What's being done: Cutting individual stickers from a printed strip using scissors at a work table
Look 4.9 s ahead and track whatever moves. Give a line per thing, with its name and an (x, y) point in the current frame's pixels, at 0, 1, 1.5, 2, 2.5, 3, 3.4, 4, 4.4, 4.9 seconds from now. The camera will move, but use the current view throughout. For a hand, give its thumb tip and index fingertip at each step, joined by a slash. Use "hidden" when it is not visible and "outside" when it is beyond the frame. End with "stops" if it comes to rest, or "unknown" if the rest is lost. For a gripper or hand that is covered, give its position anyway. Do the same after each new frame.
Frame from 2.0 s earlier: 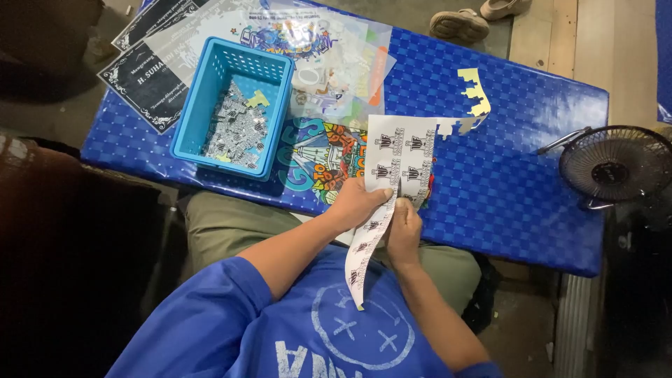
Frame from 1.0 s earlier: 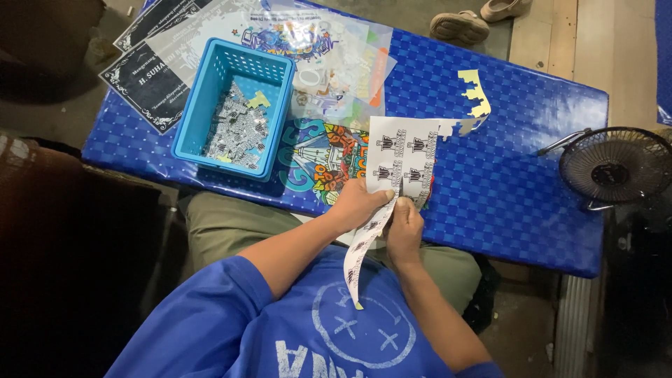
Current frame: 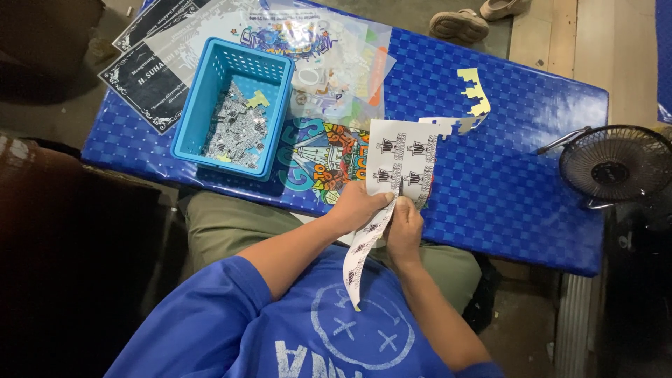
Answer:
white printed sticker strip: (392, 184) (380, 193) (382, 195) (385, 194) stops
left hand: (392, 198)/(388, 192) (390, 178)/(382, 179) (388, 180)/(386, 181) stops

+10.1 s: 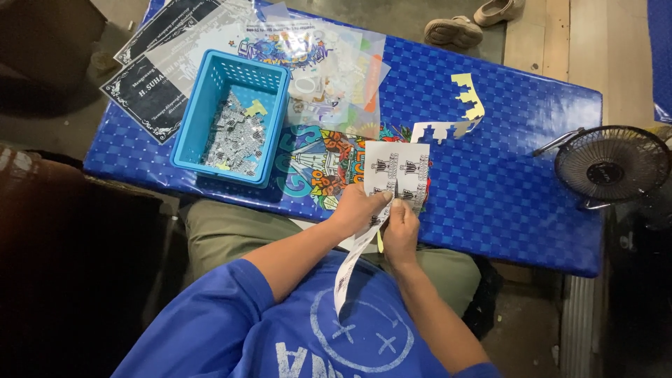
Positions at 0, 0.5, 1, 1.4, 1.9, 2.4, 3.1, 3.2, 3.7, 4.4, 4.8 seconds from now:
white printed sticker strip: (384, 209) (385, 210) (384, 212) (379, 208) (377, 213) (377, 214) (379, 215) (379, 215) (379, 218) stops
left hand: (389, 196)/(386, 197) (390, 195)/(387, 197) (391, 198)/(387, 199) (397, 178)/(388, 175) (395, 182)/(389, 182) (394, 185)/(390, 186) (395, 186)/(391, 184) (394, 185)/(390, 184) (393, 187)/(389, 186) (388, 188)/(382, 189) (392, 186)/(382, 189)

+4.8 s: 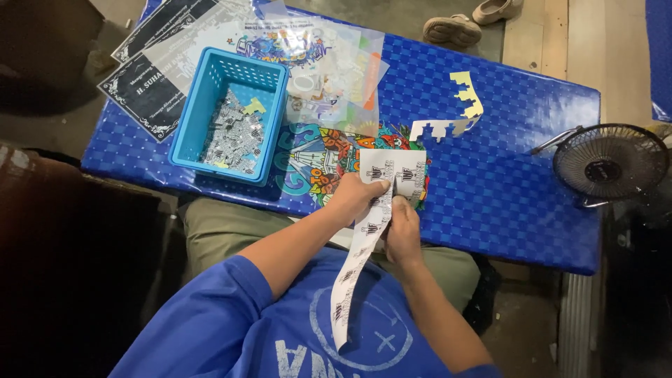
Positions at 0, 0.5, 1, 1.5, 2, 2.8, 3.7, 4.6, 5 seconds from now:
left hand: (390, 184)/(380, 187) (393, 187)/(387, 188) (393, 190)/(389, 189) (393, 191)/(391, 190) (394, 192)/(391, 189) (392, 193)/(388, 192) (396, 195)/(391, 194) stops

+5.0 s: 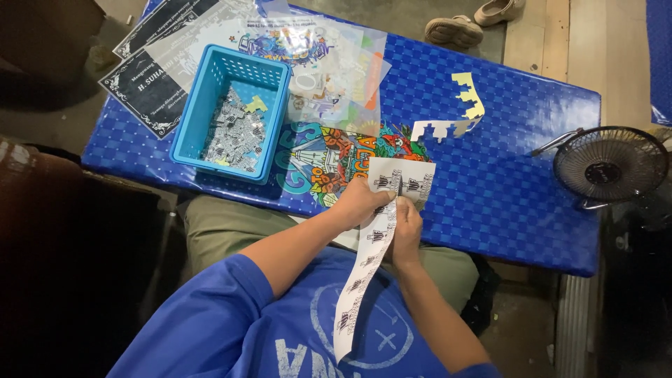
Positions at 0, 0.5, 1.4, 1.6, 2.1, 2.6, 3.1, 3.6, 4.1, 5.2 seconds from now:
left hand: (398, 197)/(390, 196) (393, 193)/(387, 196) (396, 176)/(385, 178) (402, 177)/(386, 178) (393, 182)/(385, 183) (393, 182)/(386, 186) (393, 182)/(388, 185) (394, 186)/(388, 188) stops

